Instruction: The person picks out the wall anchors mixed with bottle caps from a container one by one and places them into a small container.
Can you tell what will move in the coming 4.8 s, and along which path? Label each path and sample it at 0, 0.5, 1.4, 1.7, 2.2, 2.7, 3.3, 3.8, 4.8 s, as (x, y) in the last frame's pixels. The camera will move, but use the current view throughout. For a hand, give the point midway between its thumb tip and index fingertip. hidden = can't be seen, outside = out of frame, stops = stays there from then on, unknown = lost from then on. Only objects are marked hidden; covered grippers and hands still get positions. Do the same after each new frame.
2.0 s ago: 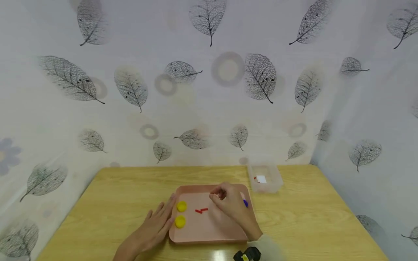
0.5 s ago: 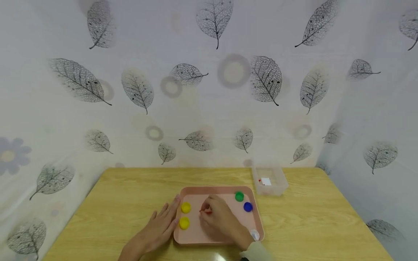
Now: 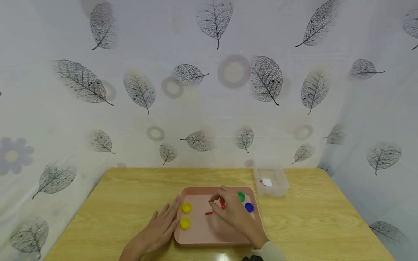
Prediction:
red wall anchor: (211, 202) (222, 193) (261, 172) (268, 172) (273, 176) (263, 183) stops
right hand: (210, 204) (222, 195) (261, 175) (269, 176) (274, 178) (274, 179) (271, 177) (254, 179) (215, 196)

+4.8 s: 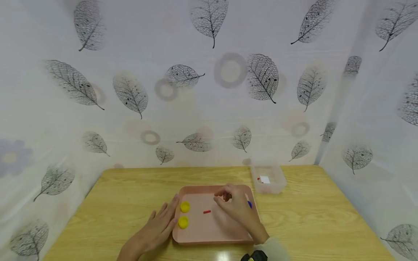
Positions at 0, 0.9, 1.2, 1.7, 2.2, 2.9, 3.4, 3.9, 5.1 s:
red wall anchor: (207, 212) (207, 212) (206, 213) (207, 211) (211, 204) (227, 188) (244, 178) (266, 174) (277, 177)
right hand: (214, 198) (208, 213) (208, 216) (208, 213) (213, 206) (229, 191) (248, 181) (269, 178) (274, 176)

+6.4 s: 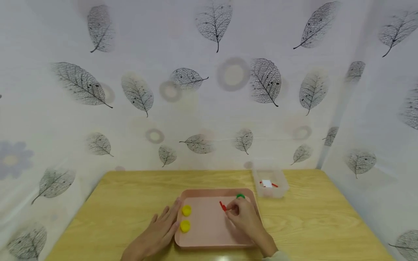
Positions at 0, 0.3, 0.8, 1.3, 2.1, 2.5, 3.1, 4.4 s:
red wall anchor: (226, 211) (226, 209) (223, 212) (230, 199) (266, 174) (273, 175) (272, 177) (261, 183)
right hand: (227, 212) (227, 212) (227, 214) (233, 203) (269, 179) (276, 180) (276, 181) (266, 177)

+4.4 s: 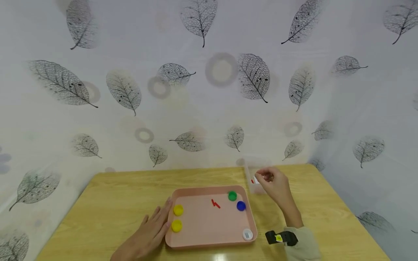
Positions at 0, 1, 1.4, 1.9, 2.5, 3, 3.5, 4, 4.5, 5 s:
red wall anchor: (217, 205) (217, 205) (217, 205) (216, 204) (215, 206) (218, 196) (222, 189) (235, 179) (255, 172) (262, 176)
right hand: (257, 175) (224, 191) (219, 199) (218, 207) (218, 208) (221, 199) (224, 193) (237, 183) (258, 176) (261, 176)

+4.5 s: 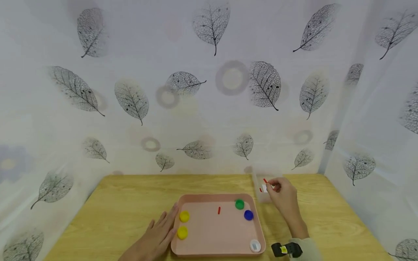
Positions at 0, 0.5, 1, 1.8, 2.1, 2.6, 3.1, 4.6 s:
red wall anchor: (219, 210) (219, 210) (219, 210) (219, 210) (219, 210) (220, 208) (217, 211) (252, 183)
right hand: (268, 185) (272, 185) (267, 185) (231, 204) (223, 209) (219, 211) (218, 213) (254, 187)

